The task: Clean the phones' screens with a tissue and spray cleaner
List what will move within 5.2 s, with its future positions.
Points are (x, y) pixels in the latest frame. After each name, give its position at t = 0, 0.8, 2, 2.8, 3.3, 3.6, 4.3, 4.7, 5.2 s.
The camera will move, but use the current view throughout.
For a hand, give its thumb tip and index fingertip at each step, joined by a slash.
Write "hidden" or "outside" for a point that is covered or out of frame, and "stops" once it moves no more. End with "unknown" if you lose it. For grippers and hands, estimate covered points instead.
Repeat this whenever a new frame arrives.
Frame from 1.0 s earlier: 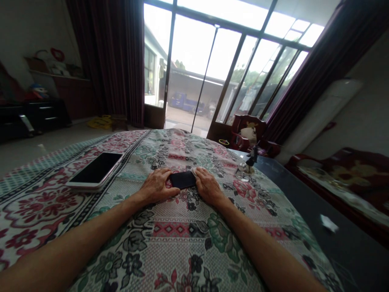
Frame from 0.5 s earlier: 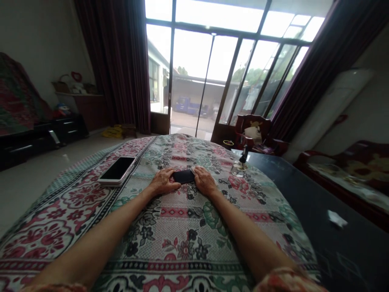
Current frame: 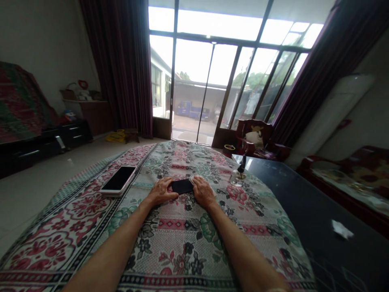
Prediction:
dark smartphone with red back: (182, 187) (190, 184) (183, 187) (185, 186) (187, 185) (185, 187) (184, 187) (184, 188) (190, 186)
white tissue: (192, 182) (187, 186) (198, 182) (202, 193) (196, 192) (195, 184) (189, 185) (194, 183) (187, 187)
right hand: (195, 185)/(191, 179) (176, 196)/(174, 186) (187, 184)/(184, 182) (181, 187)/(179, 185) (176, 194)/(176, 188) (187, 187)/(185, 185) (185, 189)/(182, 188) (195, 186)/(193, 181) (174, 194)/(170, 191)

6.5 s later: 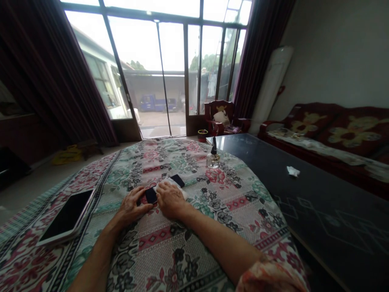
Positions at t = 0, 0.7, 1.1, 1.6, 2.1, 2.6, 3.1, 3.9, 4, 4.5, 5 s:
white tissue: (173, 185) (173, 184) (167, 188) (190, 187) (176, 186) (181, 184) (170, 186) (172, 183) (182, 182) (170, 194) (186, 190)
right hand: (157, 195)/(156, 194) (154, 195)/(153, 188) (149, 200)/(146, 195) (169, 187)/(169, 185) (160, 195)/(159, 195) (163, 192)/(162, 185) (152, 196)/(151, 193) (156, 194)/(153, 191) (164, 186)/(162, 183) (147, 208)/(147, 202) (163, 194)/(165, 190)

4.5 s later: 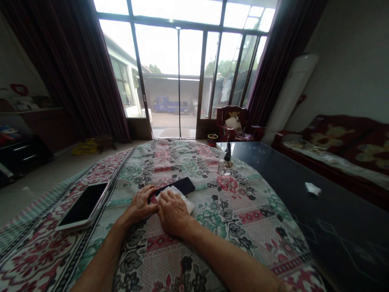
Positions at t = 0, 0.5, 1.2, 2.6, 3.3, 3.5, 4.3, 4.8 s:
white tissue: (181, 197) (196, 194) (200, 190) (200, 183) (184, 176) (176, 178) (184, 173) (180, 182)
left hand: (158, 203)/(158, 190) (159, 206)/(158, 191) (161, 206)/(159, 191) (169, 204)/(168, 193) (173, 202)/(167, 191) (172, 203)/(167, 194) (170, 201)/(167, 192) (169, 202)/(169, 191)
right hand: (157, 209)/(157, 202) (173, 197)/(175, 192) (180, 187)/(180, 184) (183, 184)/(183, 178) (168, 180)/(165, 181) (168, 187)/(161, 187) (180, 178)/(175, 175) (181, 192)/(174, 186)

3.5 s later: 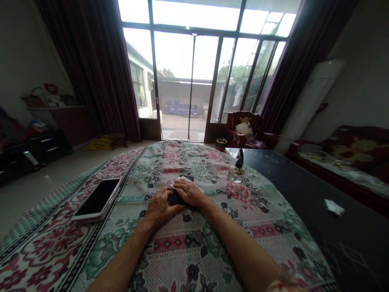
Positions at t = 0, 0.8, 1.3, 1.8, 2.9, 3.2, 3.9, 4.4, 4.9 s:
dark smartphone with red back: (179, 195) (182, 191) (183, 191) (183, 190) (176, 197) (178, 196) (169, 180) (170, 183) (172, 187)
white tissue: (185, 181) (192, 176) (189, 185) (189, 186) (185, 190) (185, 190) (186, 184) (186, 179) (183, 181)
left hand: (180, 206)/(175, 196) (178, 203)/(176, 194) (176, 204)/(178, 193) (180, 201)/(177, 191) (167, 209)/(169, 196) (174, 206)/(175, 196) (169, 190)/(168, 183) (171, 186)/(174, 184) (173, 189)/(176, 189)
right hand: (176, 189)/(170, 188) (189, 181)/(184, 178) (190, 195)/(182, 189) (191, 194)/(183, 190) (188, 198)/(180, 196) (188, 198)/(180, 194) unknown

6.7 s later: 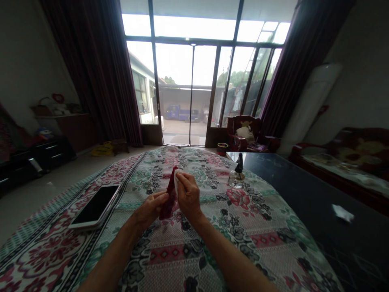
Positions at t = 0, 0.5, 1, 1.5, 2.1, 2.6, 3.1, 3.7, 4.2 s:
dark smartphone with red back: (171, 194) (172, 193) (172, 193) (160, 203) (175, 204) (169, 208) (168, 188) (167, 187) (168, 190)
white tissue: (176, 181) (178, 184) (178, 192) (185, 189) (196, 189) (196, 191) (190, 189) (182, 194) (183, 195)
right hand: (180, 180)/(174, 174) (181, 179)/(176, 174) (180, 184)/(175, 179) (187, 183)/(182, 178) (198, 181)/(194, 175) (197, 182)/(194, 176) (191, 180)/(187, 176) (181, 182)/(176, 181) (182, 184)/(177, 183)

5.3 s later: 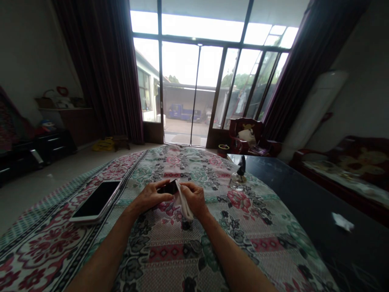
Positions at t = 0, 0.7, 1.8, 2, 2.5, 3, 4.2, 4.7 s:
dark smartphone with red back: (167, 188) (163, 202) (176, 211) (176, 211) (176, 211) (176, 211) (188, 206) (213, 194)
white tissue: (184, 200) (196, 195) (195, 210) (192, 207) (193, 210) (189, 206) (198, 205) (221, 193)
left hand: (172, 197)/(173, 181) (174, 212)/(182, 194) (152, 189)/(155, 191) (160, 200)/(164, 190) (171, 206)/(174, 192) (174, 228)/(172, 202) (186, 225)/(184, 200) (213, 208)/(208, 190)
right hand: (182, 186)/(178, 186) (195, 181)/(191, 181) (189, 194)/(182, 194) (186, 189)/(181, 187) (188, 198)/(185, 191) (185, 224)/(184, 199) (200, 229)/(194, 197) (225, 210)/(218, 187)

